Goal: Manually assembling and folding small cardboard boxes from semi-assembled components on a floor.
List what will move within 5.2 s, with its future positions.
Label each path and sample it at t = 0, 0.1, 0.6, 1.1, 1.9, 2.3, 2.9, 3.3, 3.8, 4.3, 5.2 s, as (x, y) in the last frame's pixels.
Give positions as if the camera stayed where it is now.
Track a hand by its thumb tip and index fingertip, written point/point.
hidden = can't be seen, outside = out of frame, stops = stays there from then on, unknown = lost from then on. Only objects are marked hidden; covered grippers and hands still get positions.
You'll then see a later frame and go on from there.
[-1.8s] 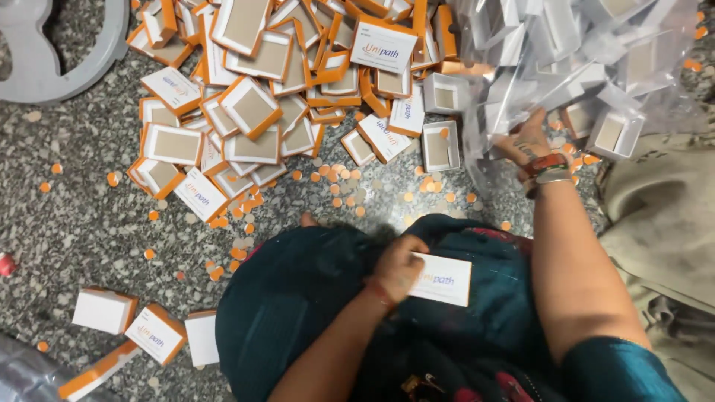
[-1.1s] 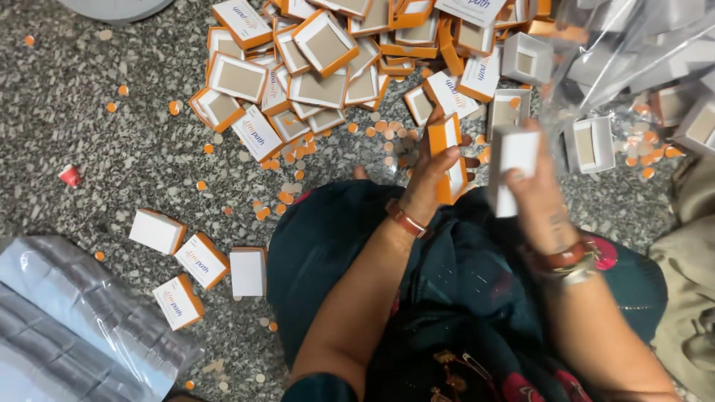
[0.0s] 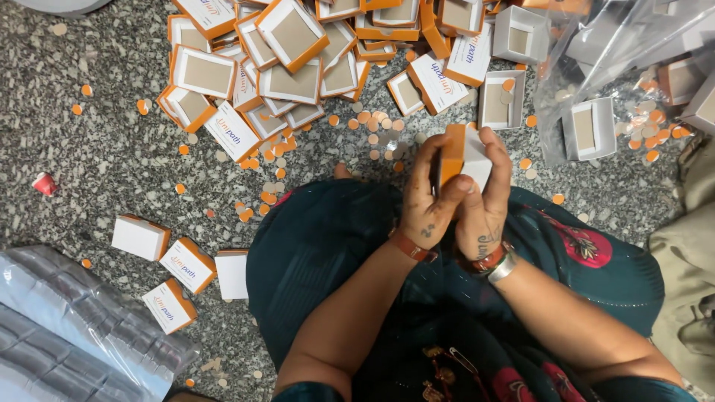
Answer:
orange Unipath box lid: (451, 159) (451, 157) (445, 175) (446, 168) (455, 156) (457, 128) (458, 129) (447, 147) (446, 126) (451, 135) (155, 300)
white box base: (476, 160) (474, 159) (460, 173) (463, 169) (473, 150) (478, 129) (476, 135) (461, 147) (446, 139) (447, 154) (148, 305)
left hand: (465, 181)/(449, 138) (464, 177)/(448, 141) (443, 171)/(443, 147) (455, 170)/(452, 148) (455, 133)/(458, 114) (458, 126)/(466, 108) (462, 139)/(459, 119) (461, 146)/(445, 112) (407, 141)/(403, 103) (449, 146)/(420, 110) (405, 142)/(404, 135)
right hand: (467, 182)/(487, 143) (470, 180)/(487, 143) (458, 189)/(460, 161) (454, 183)/(456, 162) (477, 136)/(470, 121) (470, 131)/(470, 118) (466, 145)/(463, 134) (476, 163)/(478, 101) (479, 149)/(472, 116) (484, 164)/(476, 126) (486, 135)/(503, 109)

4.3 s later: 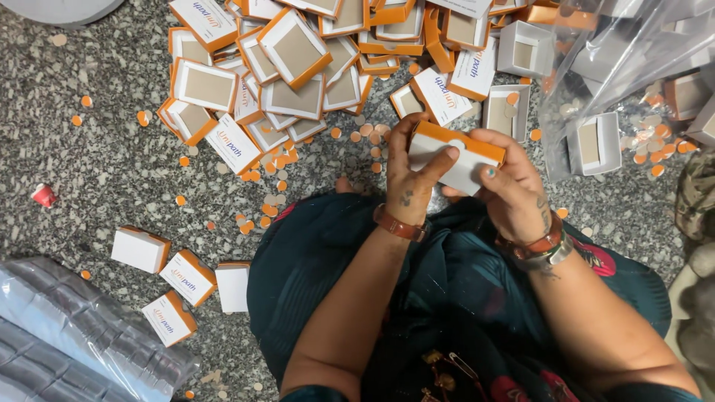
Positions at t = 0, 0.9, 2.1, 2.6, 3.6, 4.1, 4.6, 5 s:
orange Unipath box lid: (458, 145) (162, 317) stops
white box base: (454, 163) (154, 319) stops
orange Unipath box lid: (440, 96) (440, 96) hidden (479, 167) (470, 173) (464, 170) (267, 286) (119, 167)
white box base: (506, 112) (506, 112) (383, 140) (448, 172) (435, 176) (426, 177) (287, 279) (153, 193)
orange Unipath box lid: (407, 102) (407, 102) (407, 102) (407, 102) (407, 102) (407, 102) (427, 133) (428, 139)
left hand: (453, 151)/(423, 116) (407, 147)/(406, 138) (383, 147)/(380, 102) (462, 150)/(455, 119) (452, 164)/(455, 134) (435, 157)/(438, 124) (386, 155)/(384, 143) (392, 156)/(388, 144)
right hand: (488, 170)/(479, 131) (489, 140)/(506, 113) (409, 149)/(405, 115) (501, 158)/(492, 116) (466, 203)/(484, 134) (448, 194)/(463, 135) (444, 172)/(435, 148) (434, 177)/(432, 162)

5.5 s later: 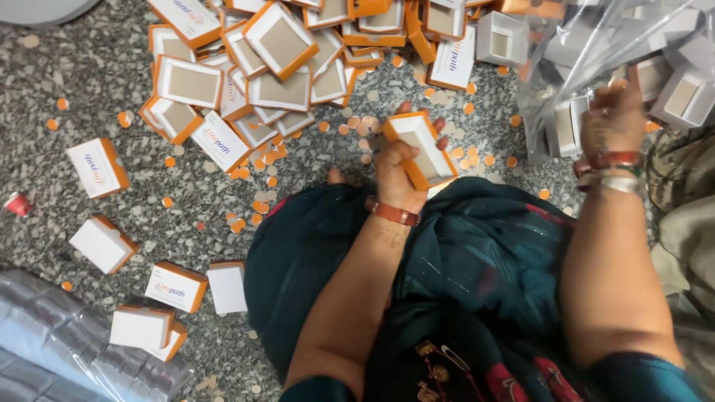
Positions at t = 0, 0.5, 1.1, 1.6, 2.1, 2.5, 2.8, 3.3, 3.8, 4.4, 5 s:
orange Unipath box lid: (97, 168) (97, 168) (97, 168) (97, 168) (97, 168) (97, 168) (72, 165) (117, 222) (166, 285) stops
white box base: (113, 169) (113, 169) (113, 169) (113, 169) (113, 169) (113, 169) (34, 141) (123, 233) (179, 290) stops
orange Unipath box lid: (420, 150) (426, 150) (426, 167) (436, 151) (250, 198) (242, 216) (236, 231) (227, 250) stops
white box base: (572, 126) (621, 108) (442, 164) (449, 150) (238, 199) (232, 218) (227, 234) (220, 254) stops
orange Unipath box lid: (278, 90) (278, 90) (278, 90) (278, 90) (278, 90) (278, 90) (278, 90) (278, 90) (278, 90) (279, 67) (459, 148)
white box base: (502, 39) (502, 39) (502, 39) (502, 39) (502, 39) (502, 39) (502, 39) (502, 39) (502, 39) (505, 24) (502, 145)
orange Unipath box lid: hidden hidden hidden hidden hidden hidden hidden hidden hidden (316, 43) (315, 133)
closed orange and white Unipath box: (178, 287) (178, 287) (178, 287) (178, 287) (178, 287) (176, 262) (174, 244) (228, 321) (234, 329) (245, 344) (245, 344)
left hand: (411, 151)/(406, 105) (403, 125)/(418, 109) (412, 132)/(426, 110) (445, 151)/(445, 118) (284, 196)/(248, 168) (150, 159)/(96, 134) (139, 164)/(90, 152) (191, 242)/(152, 229) (267, 149)/(232, 114) (346, 107)/(311, 78) (434, 141)/(430, 98)
right hand: (588, 116)/(600, 95) (637, 101)/(620, 92) (429, 172)/(441, 117) (457, 165)/(456, 105) (414, 168)/(421, 127) (414, 193)/(407, 147) (429, 201)/(415, 151) (417, 177)/(411, 136) (418, 180)/(416, 144) (474, 72)/(498, 27) (522, 113)/(485, 119)

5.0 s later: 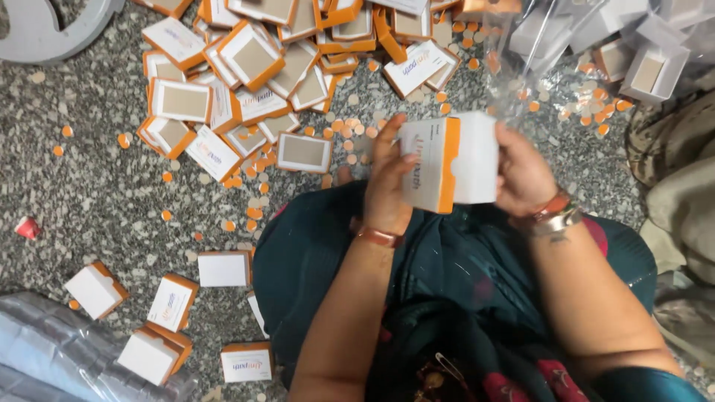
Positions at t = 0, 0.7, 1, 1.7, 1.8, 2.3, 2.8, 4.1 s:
orange Unipath box lid: (430, 164) (420, 161) (427, 158) (389, 145) (388, 145) (265, 173) hidden (53, 247)
white box base: (474, 157) (437, 160) (438, 153) (404, 149) (403, 154) (277, 175) hidden hidden
orange Unipath box lid: (304, 153) (304, 153) (304, 153) (304, 153) (304, 153) (304, 153) (327, 145) (404, 143)
left hand: (410, 158)/(404, 119) (428, 144)/(427, 116) (439, 152)/(443, 124) (392, 154)/(390, 115) (403, 146)/(394, 122) (448, 186)/(440, 173) (333, 157)/(302, 142) (398, 141)/(399, 108)
right hand: (497, 124)/(464, 132) (458, 151)/(455, 111) (463, 155)/(458, 111) (436, 159)/(422, 146) (429, 163)/(418, 148) (375, 164)/(364, 146) (335, 173)/(336, 168) (565, 130)/(581, 110)

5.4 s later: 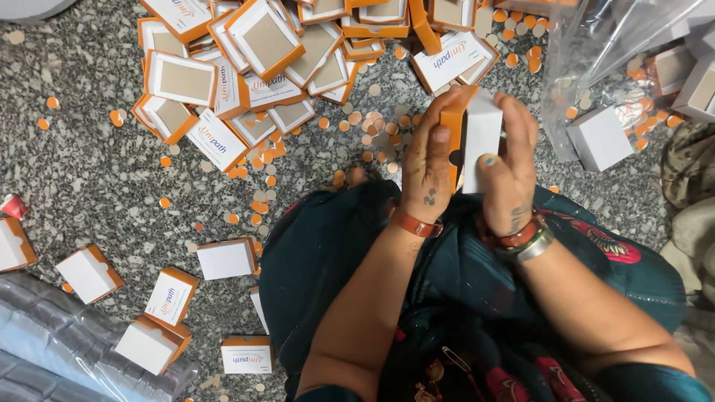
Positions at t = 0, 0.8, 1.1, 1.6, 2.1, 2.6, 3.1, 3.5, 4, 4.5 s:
orange Unipath box lid: (456, 136) (454, 131) (437, 137) (446, 127) (445, 131) (444, 110) (447, 125) (451, 123) (183, 188) (75, 150)
white box base: (483, 140) (473, 135) (457, 146) (450, 148) (454, 153) (433, 130) (436, 141) (440, 139) (176, 183) (63, 150)
orange Unipath box lid: (447, 60) (447, 60) (447, 60) (447, 60) (447, 60) (447, 60) (447, 60) (447, 60) (448, 59) (410, 104)
orange Unipath box lid: (478, 61) (478, 61) (478, 61) (478, 61) (478, 61) (478, 61) (478, 61) (478, 61) (486, 48) hidden
left hand: (438, 130)/(452, 97) (485, 149)/(458, 107) (452, 141)/(444, 109) (429, 131)/(431, 114) (435, 132)/(419, 105) (390, 128)/(390, 104) (451, 134)/(403, 95) (438, 130)/(395, 99) (374, 137)/(372, 121) (403, 123)/(373, 115)
right hand: (480, 164)/(498, 105) (468, 154)/(500, 106) (445, 170)/(474, 115) (432, 174)/(454, 124) (472, 140)/(455, 126) (460, 166)/(477, 110) (471, 167)/(480, 129) (460, 161)/(476, 120) (435, 86)/(450, 42) (416, 136)/(418, 99)

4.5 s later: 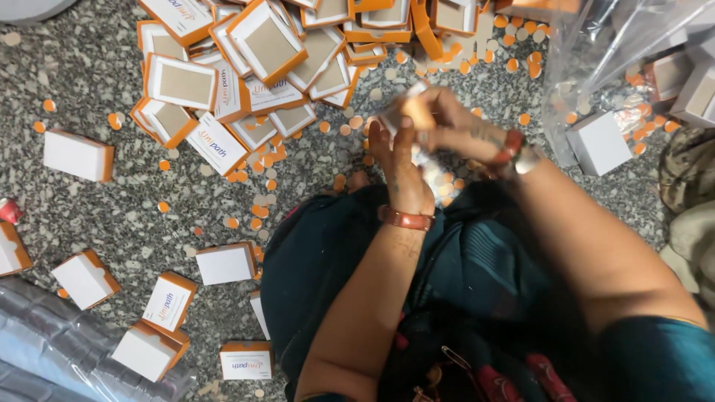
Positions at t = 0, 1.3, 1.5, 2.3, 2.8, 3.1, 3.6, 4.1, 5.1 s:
orange Unipath box lid: (411, 111) (451, 112) (473, 121) (440, 146) (468, 140) (425, 147) (417, 146) (413, 152) (199, 267)
white box base: hidden (558, 135) (588, 118) (498, 132) (485, 142) (444, 143) (433, 141) (428, 146) (218, 252)
left hand: (405, 130)/(375, 122) (429, 121)/(415, 106) (433, 123)/(435, 107) (424, 142)/(432, 89) (455, 146)/(464, 104) (396, 128)/(429, 97) (393, 134)/(414, 113) (389, 122)/(419, 108) (389, 199)/(309, 196)
right hand: (418, 141)/(419, 106) (645, 155)/(647, 157) outside/(709, 129) (483, 173)/(532, 94) (475, 183)/(505, 110) (469, 188)/(472, 115) (445, 196)/(442, 138) (460, 191)/(445, 173) (371, 160)/(368, 120)

